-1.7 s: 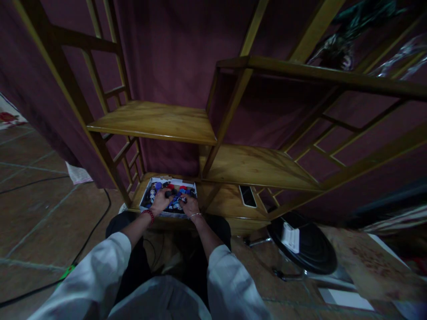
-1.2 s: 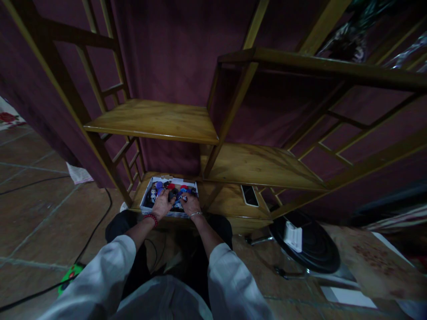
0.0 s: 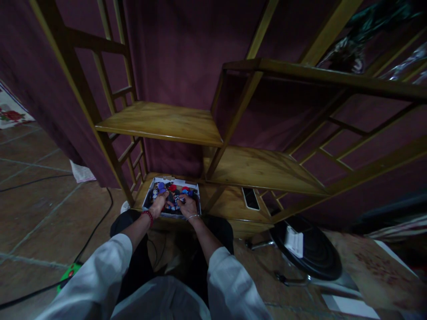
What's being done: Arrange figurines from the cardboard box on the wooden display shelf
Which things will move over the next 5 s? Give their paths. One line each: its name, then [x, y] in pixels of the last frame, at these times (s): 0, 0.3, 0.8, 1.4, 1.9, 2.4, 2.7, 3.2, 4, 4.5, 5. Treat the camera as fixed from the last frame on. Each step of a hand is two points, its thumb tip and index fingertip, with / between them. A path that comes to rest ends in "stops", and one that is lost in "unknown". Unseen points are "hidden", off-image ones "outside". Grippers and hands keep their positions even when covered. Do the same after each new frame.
left hand: [168, 192]/[174, 194] [173, 194]/[172, 193] [173, 194]/[171, 197] [173, 196]/[174, 196] [172, 198]/[174, 195] [174, 200]/[174, 196] stops

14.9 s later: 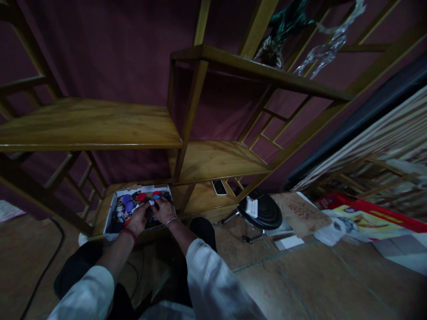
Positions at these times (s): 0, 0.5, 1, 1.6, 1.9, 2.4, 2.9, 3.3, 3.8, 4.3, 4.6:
small white and dark figurine: [151, 203] [150, 204] [150, 203] [151, 202] [151, 200] [150, 202] [150, 203] [150, 202] [153, 203] [158, 201] [166, 203]
left hand: [151, 203]/[151, 203] [151, 204]/[152, 201] [150, 206]/[151, 202] [151, 204]/[151, 201] [152, 201]/[151, 199] [150, 203]/[150, 199] [150, 205]/[148, 200] [149, 209]/[147, 204] [154, 209]/[152, 204] [158, 209]/[159, 204] [168, 209]/[168, 203]
right hand: [153, 206]/[152, 201] [153, 206]/[152, 202] [152, 206]/[151, 202] [154, 205]/[152, 199] [155, 203]/[152, 198] [154, 205]/[151, 199] [153, 206]/[150, 200] [153, 205]/[149, 200] [154, 206]/[152, 201] [160, 205]/[157, 202] [167, 206]/[165, 202]

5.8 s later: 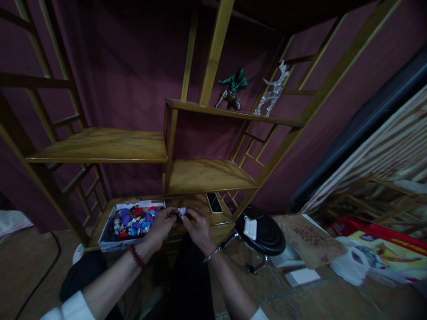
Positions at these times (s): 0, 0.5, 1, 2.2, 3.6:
small white and dark figurine: [181, 212] [192, 201] [196, 186] [187, 167] [181, 159]
left hand: [178, 217]/[182, 212] [186, 208]/[191, 200] [190, 193]/[194, 186] [188, 172]/[187, 168] [186, 171]/[187, 162]
right hand: [183, 216]/[180, 211] [193, 204]/[190, 199] [198, 190]/[194, 185] [187, 170]/[185, 167] [182, 162]/[181, 160]

